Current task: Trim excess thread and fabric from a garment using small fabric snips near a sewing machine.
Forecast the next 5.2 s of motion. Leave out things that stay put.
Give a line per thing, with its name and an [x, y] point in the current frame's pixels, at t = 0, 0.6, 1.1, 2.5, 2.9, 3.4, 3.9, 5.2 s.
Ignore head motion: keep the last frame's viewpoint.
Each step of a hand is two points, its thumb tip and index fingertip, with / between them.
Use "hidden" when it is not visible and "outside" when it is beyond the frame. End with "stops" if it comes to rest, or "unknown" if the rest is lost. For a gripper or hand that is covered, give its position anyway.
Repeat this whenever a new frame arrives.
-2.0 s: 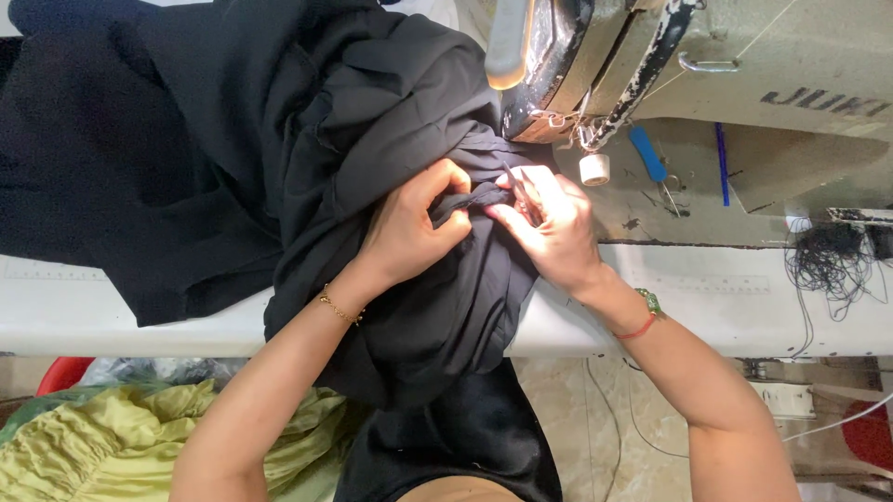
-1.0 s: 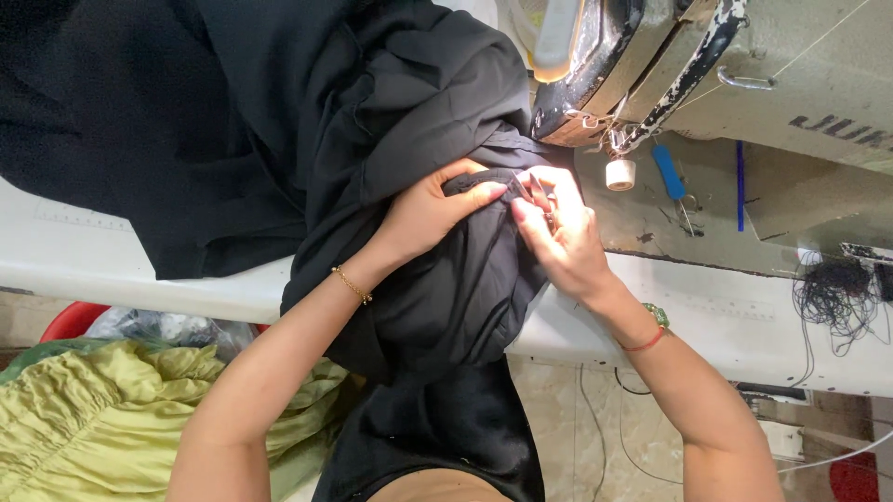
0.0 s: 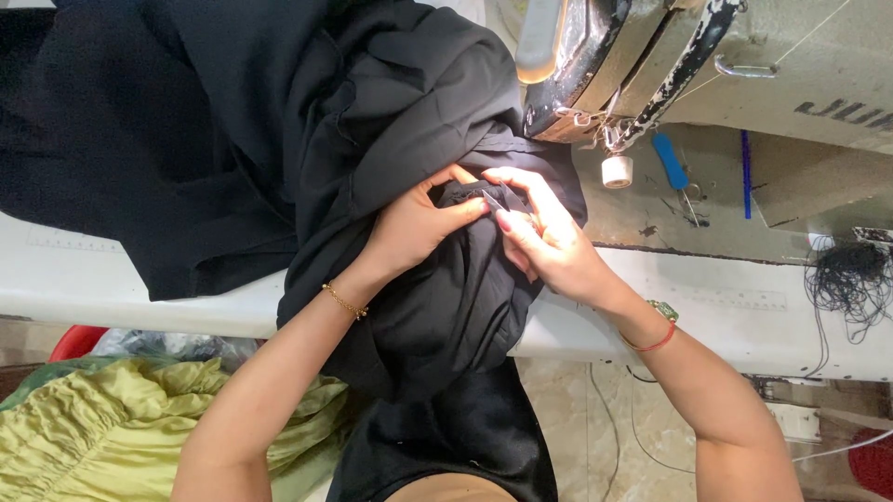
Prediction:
small metal thread snips: [515, 215] [533, 193] [513, 213] [534, 196] [538, 203] [551, 184] [537, 199] [543, 198]
right hand: [503, 217]/[489, 180] [527, 193]/[502, 191] [504, 217]/[487, 181] [523, 198]/[500, 182] [498, 211]/[512, 195] [524, 188]/[538, 188] [504, 204]/[513, 200] [515, 199]/[519, 170]

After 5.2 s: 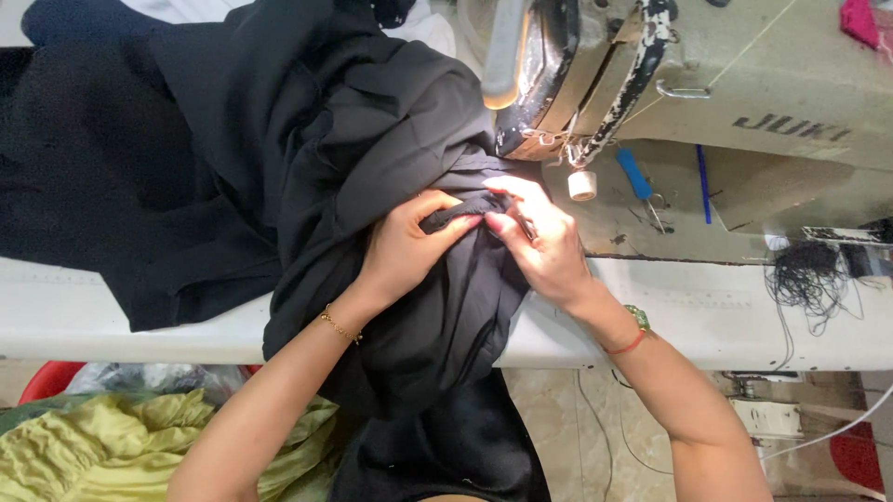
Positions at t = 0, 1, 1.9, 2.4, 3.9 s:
small metal thread snips: [519, 216] [493, 227] stops
left hand: [472, 224]/[466, 214] [465, 219]/[465, 218] [464, 220]/[454, 228] [464, 222]/[456, 228] [461, 219]/[456, 221]
right hand: [493, 218]/[495, 190] [486, 232]/[470, 201] stops

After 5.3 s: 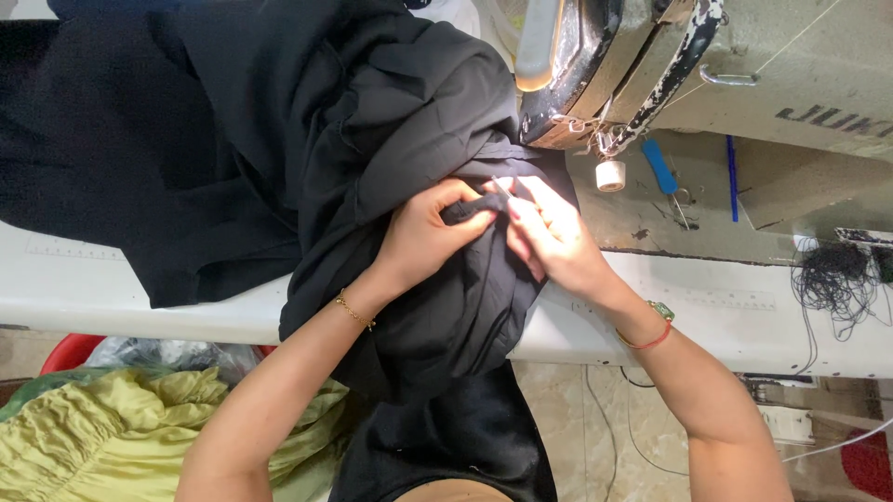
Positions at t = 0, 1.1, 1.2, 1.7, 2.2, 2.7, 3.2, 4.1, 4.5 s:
small metal thread snips: [520, 206] [511, 215] [511, 216] [513, 214] [516, 214] [534, 204] [532, 213] [546, 210] [520, 229]
left hand: [488, 216]/[477, 215] [483, 206]/[481, 208] [484, 206]/[481, 208] [486, 208]/[482, 208] [488, 207]/[486, 199] [493, 211]/[485, 207] [487, 221]/[477, 205] [491, 218]/[478, 208] [477, 223]/[473, 217]
right hand: [514, 208]/[489, 188] [506, 218]/[486, 183] [506, 219]/[487, 183] [507, 218]/[489, 184] [511, 216]/[490, 185] [527, 206]/[503, 189] [498, 217]/[512, 209] [512, 211]/[525, 198] [499, 225]/[502, 226]

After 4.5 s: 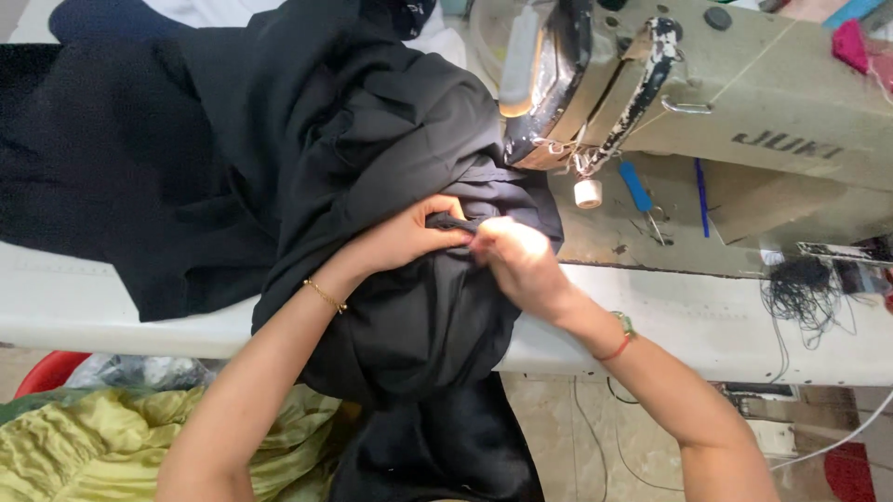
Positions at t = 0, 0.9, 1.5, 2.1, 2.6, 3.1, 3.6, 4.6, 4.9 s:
left hand: [466, 242]/[462, 236] [474, 241]/[466, 239] [477, 242]/[464, 241] [487, 250]/[467, 244] [476, 226]/[477, 223] [475, 229]/[477, 226] stops
right hand: [485, 242]/[488, 243] [491, 243]/[516, 230] [487, 244]/[512, 231] [497, 237]/[507, 230] [503, 235]/[487, 206] stops

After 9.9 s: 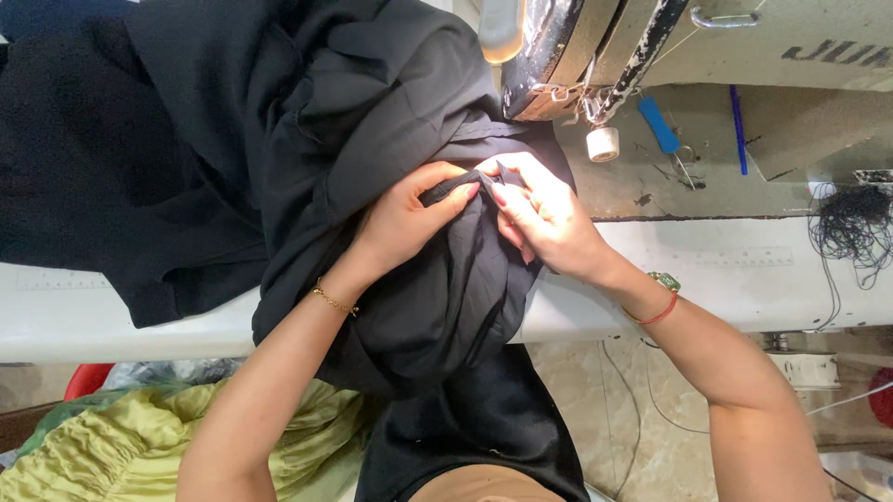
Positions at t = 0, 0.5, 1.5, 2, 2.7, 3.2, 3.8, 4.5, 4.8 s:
small metal thread snips: [508, 194] [507, 194] [512, 186] [518, 177] [506, 196] stops
left hand: [471, 194]/[477, 185] [469, 193]/[476, 186] [475, 179]/[473, 167] stops
right hand: [497, 198]/[481, 177] [497, 197]/[481, 172] [503, 188]/[495, 177] [512, 179]/[501, 173] [496, 198]/[483, 163] stops

